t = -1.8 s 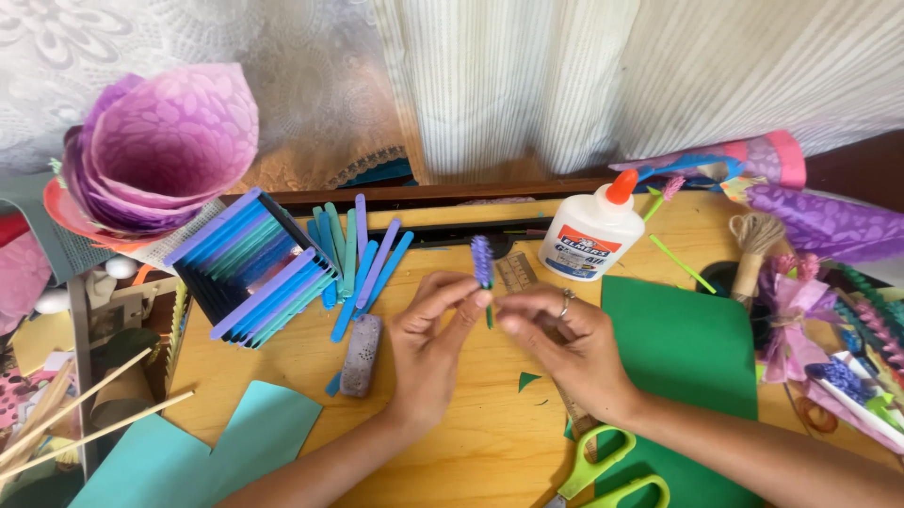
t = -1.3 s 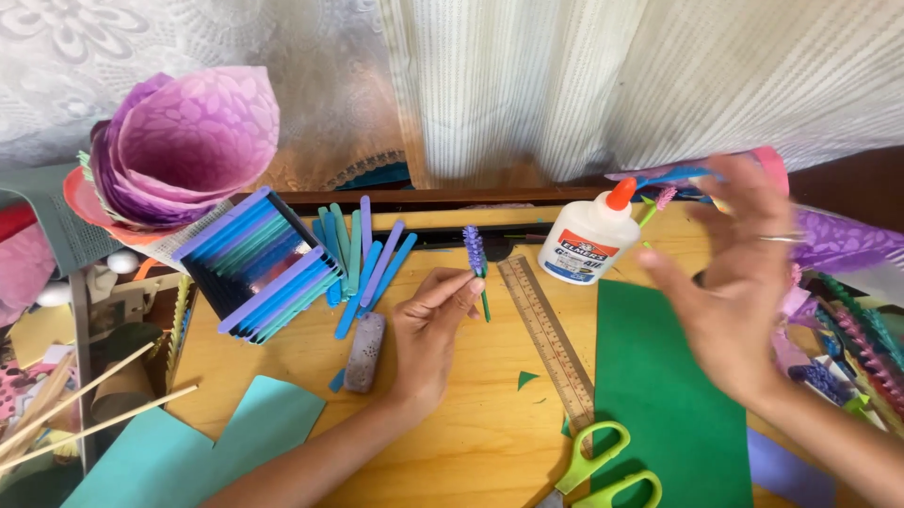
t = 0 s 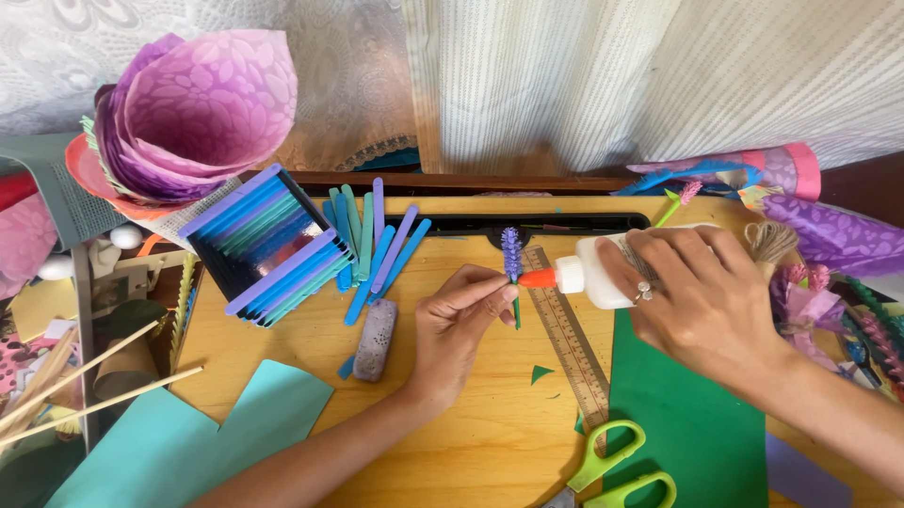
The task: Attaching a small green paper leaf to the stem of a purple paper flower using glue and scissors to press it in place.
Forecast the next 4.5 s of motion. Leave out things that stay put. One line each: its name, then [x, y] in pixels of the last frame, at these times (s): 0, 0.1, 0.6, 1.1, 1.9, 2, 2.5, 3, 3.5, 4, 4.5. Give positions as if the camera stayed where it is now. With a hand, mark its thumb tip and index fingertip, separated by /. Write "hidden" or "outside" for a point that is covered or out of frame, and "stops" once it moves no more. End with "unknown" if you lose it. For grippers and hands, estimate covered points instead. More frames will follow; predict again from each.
purple paper flower with green stem and leaf: [513, 274] [512, 274] [507, 270] [503, 267] [513, 275] [515, 274] [537, 293] stops
white Elmer's glue bottle: [629, 267] [628, 267] [656, 265] [650, 282] [620, 249] stops
left hand: [510, 298]/[517, 281] [510, 299]/[516, 283] [504, 293]/[511, 275] [502, 290]/[506, 273] [512, 299]/[515, 279] [515, 299]/[519, 278] [533, 320]/[542, 303] [533, 317]/[542, 303] [531, 316]/[540, 302] [529, 314]/[535, 295] [533, 318]/[537, 303]
right hand: [653, 266]/[608, 243] [641, 261]/[608, 245] [628, 252]/[612, 239] [609, 288]/[602, 245] [611, 263]/[624, 220] [612, 264]/[625, 217] [602, 385]/[567, 336] [592, 318]/[543, 303] [585, 322]/[544, 301] [577, 344]/[575, 324] [536, 335]/[565, 345]

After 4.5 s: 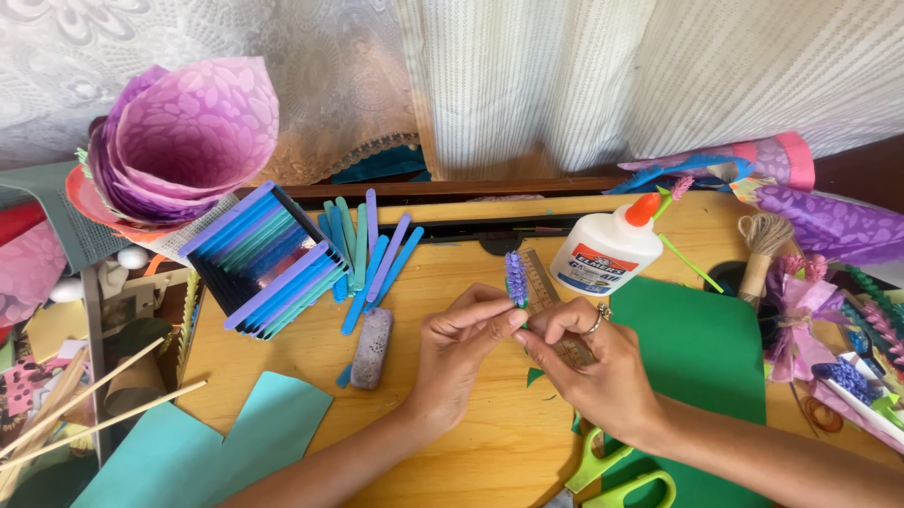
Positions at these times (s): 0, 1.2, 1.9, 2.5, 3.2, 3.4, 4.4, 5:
purple paper flower with green stem and leaf: [518, 296] [529, 309] [527, 304] [518, 296] [500, 278] [500, 279] [511, 285] [523, 294]
left hand: [519, 321]/[523, 307] [521, 327]/[524, 318] [518, 323]/[525, 315] [513, 315]/[527, 313] [499, 296]/[504, 301] [497, 296]/[501, 302] [511, 299]/[528, 294] [518, 307]/[534, 301]
right hand: [523, 339]/[551, 348] [536, 344]/[563, 352] [529, 342]/[566, 347] [526, 343]/[551, 334] [515, 339]/[554, 322] [513, 349]/[548, 322] [518, 342]/[555, 324] [526, 328]/[560, 310]

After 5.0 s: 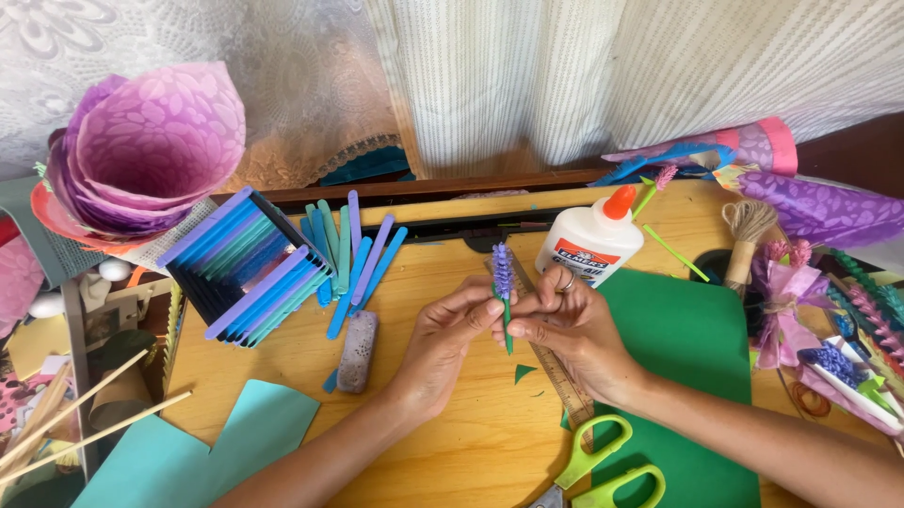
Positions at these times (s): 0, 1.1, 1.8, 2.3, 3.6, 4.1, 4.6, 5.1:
left hand: [499, 306]/[516, 298] [504, 325]/[503, 307] [489, 316]/[504, 315] [498, 315]/[510, 313] [491, 304]/[500, 307] [496, 309]/[506, 308] stops
right hand: [508, 326]/[542, 307] [511, 328]/[556, 318] [513, 324]/[558, 313] [513, 329]/[551, 316] [511, 326]/[544, 306] [520, 325]/[540, 306] [518, 329]/[536, 301] [529, 319]/[530, 301]

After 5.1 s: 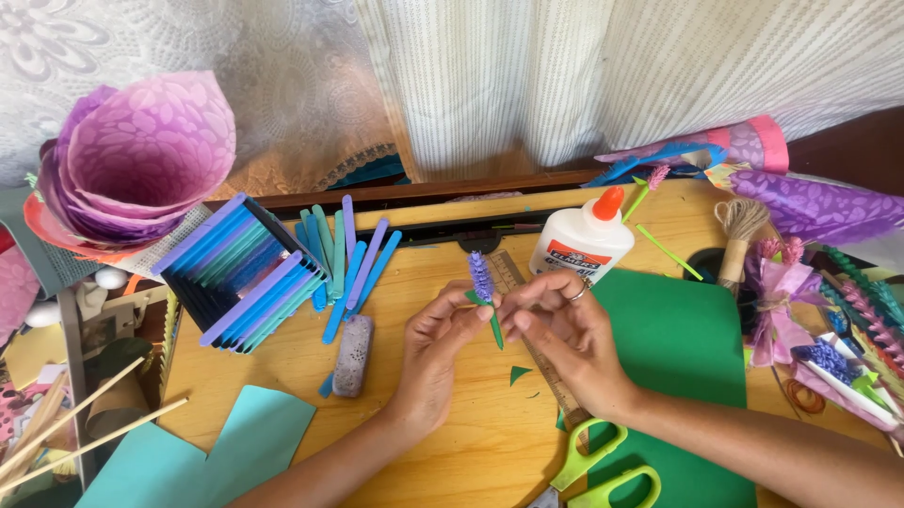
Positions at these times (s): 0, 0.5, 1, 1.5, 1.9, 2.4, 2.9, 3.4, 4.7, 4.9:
purple paper flower with green stem and leaf: [486, 295] [471, 283] [469, 282] [458, 275] [467, 287] [471, 291] [497, 309] [514, 314] [504, 315] [522, 338]
left hand: [488, 311]/[495, 307] [475, 301]/[473, 311] [475, 301]/[471, 288] [466, 294]/[460, 280] [474, 311]/[468, 295] [486, 314]/[475, 306] [502, 329]/[490, 315] [513, 336]/[507, 306] [499, 324]/[489, 308] [514, 341]/[507, 329]
right hand: [520, 320]/[521, 303] [510, 314]/[508, 316] [518, 307]/[520, 314] [486, 344]/[488, 321] [493, 339]/[499, 345] [493, 340]/[500, 328] [498, 344]/[504, 326] [506, 335]/[526, 316] [516, 320]/[512, 313] [517, 313]/[509, 310]

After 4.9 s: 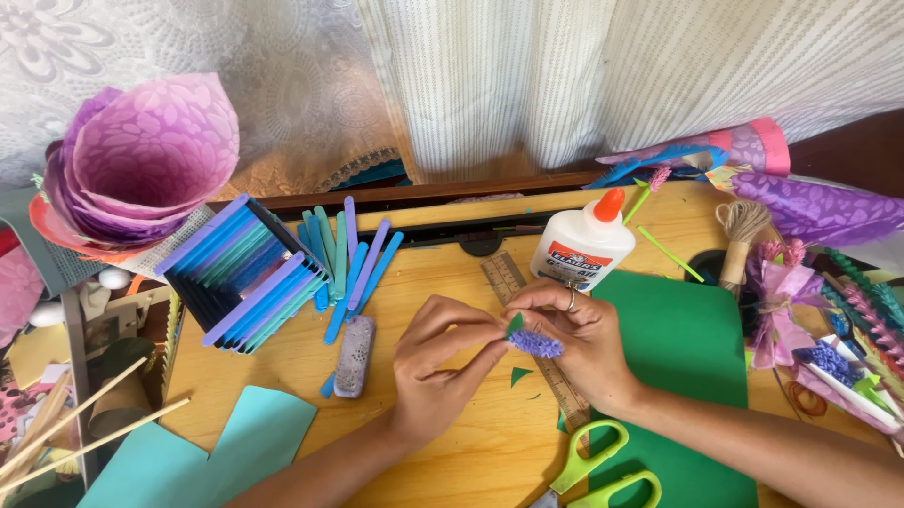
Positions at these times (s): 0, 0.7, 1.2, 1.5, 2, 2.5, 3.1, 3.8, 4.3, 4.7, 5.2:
purple paper flower with green stem and leaf: [523, 339] [562, 436] [566, 451] [567, 451] [456, 270] [454, 266] [491, 296] [514, 285] [513, 284] [510, 301] [496, 293]
left hand: [515, 342]/[507, 330] [554, 427]/[552, 430] [557, 433]/[557, 443] [557, 438]/[556, 444] [466, 282]/[453, 272] [464, 279]/[455, 271] [503, 318]/[491, 304] [477, 300]/[479, 287] [511, 325]/[502, 299] [506, 328]/[503, 314] [495, 321]/[502, 310]
right hand: [518, 314]/[510, 311] [510, 316]/[510, 315] [508, 323]/[518, 324] [504, 329]/[512, 331] [514, 308]/[519, 316] [502, 317]/[495, 312] [492, 334]/[489, 324] [499, 330]/[501, 326] [499, 332]/[494, 331] [499, 338]/[494, 334] [500, 339]/[496, 326]

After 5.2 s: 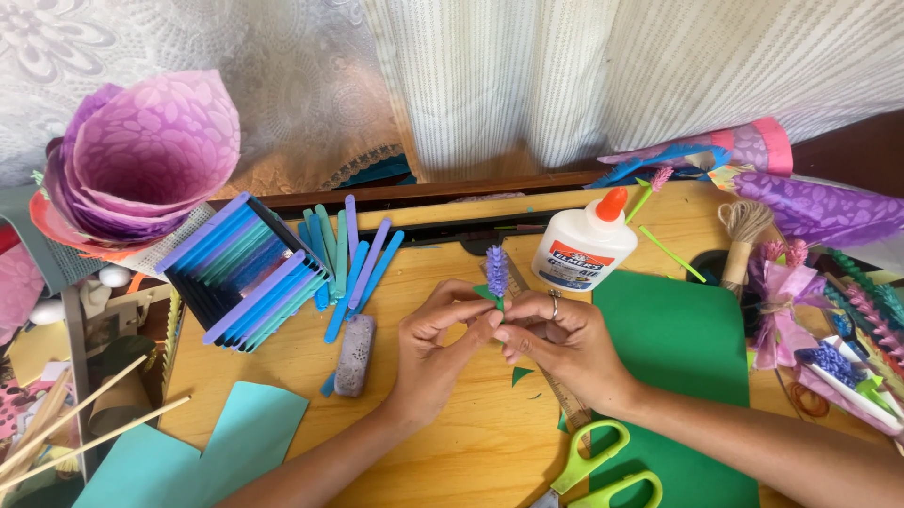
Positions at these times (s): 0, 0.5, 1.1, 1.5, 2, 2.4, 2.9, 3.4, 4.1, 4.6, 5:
purple paper flower with green stem and leaf: [499, 292] [499, 294] [479, 274] [483, 276] [481, 270] [483, 274] [482, 274] [479, 271] [474, 269] [478, 266] [476, 259]
white Elmer's glue bottle: [585, 246] [585, 246] [585, 246] [585, 246] [586, 237] [674, 224] [649, 211] [617, 197] [623, 186] [612, 207] [611, 218]
left hand: [498, 320]/[505, 309] [491, 318]/[495, 298] [471, 310]/[475, 283] [472, 309]/[481, 292] [459, 302]/[474, 278] [461, 303]/[476, 282] [455, 300]/[471, 284] [455, 297]/[471, 281] [452, 293]/[464, 279] [455, 295]/[471, 278] [445, 288]/[466, 265]
right hand: [502, 338]/[498, 325] [500, 340]/[501, 328] [692, 311]/[688, 289] [587, 279]/[626, 211] [590, 261]/[596, 216] [660, 252]/[701, 204] [650, 225]/[621, 218] [615, 210]/[588, 206] [636, 195]/[590, 198] [611, 224]/[629, 186] [676, 250]/[735, 223]

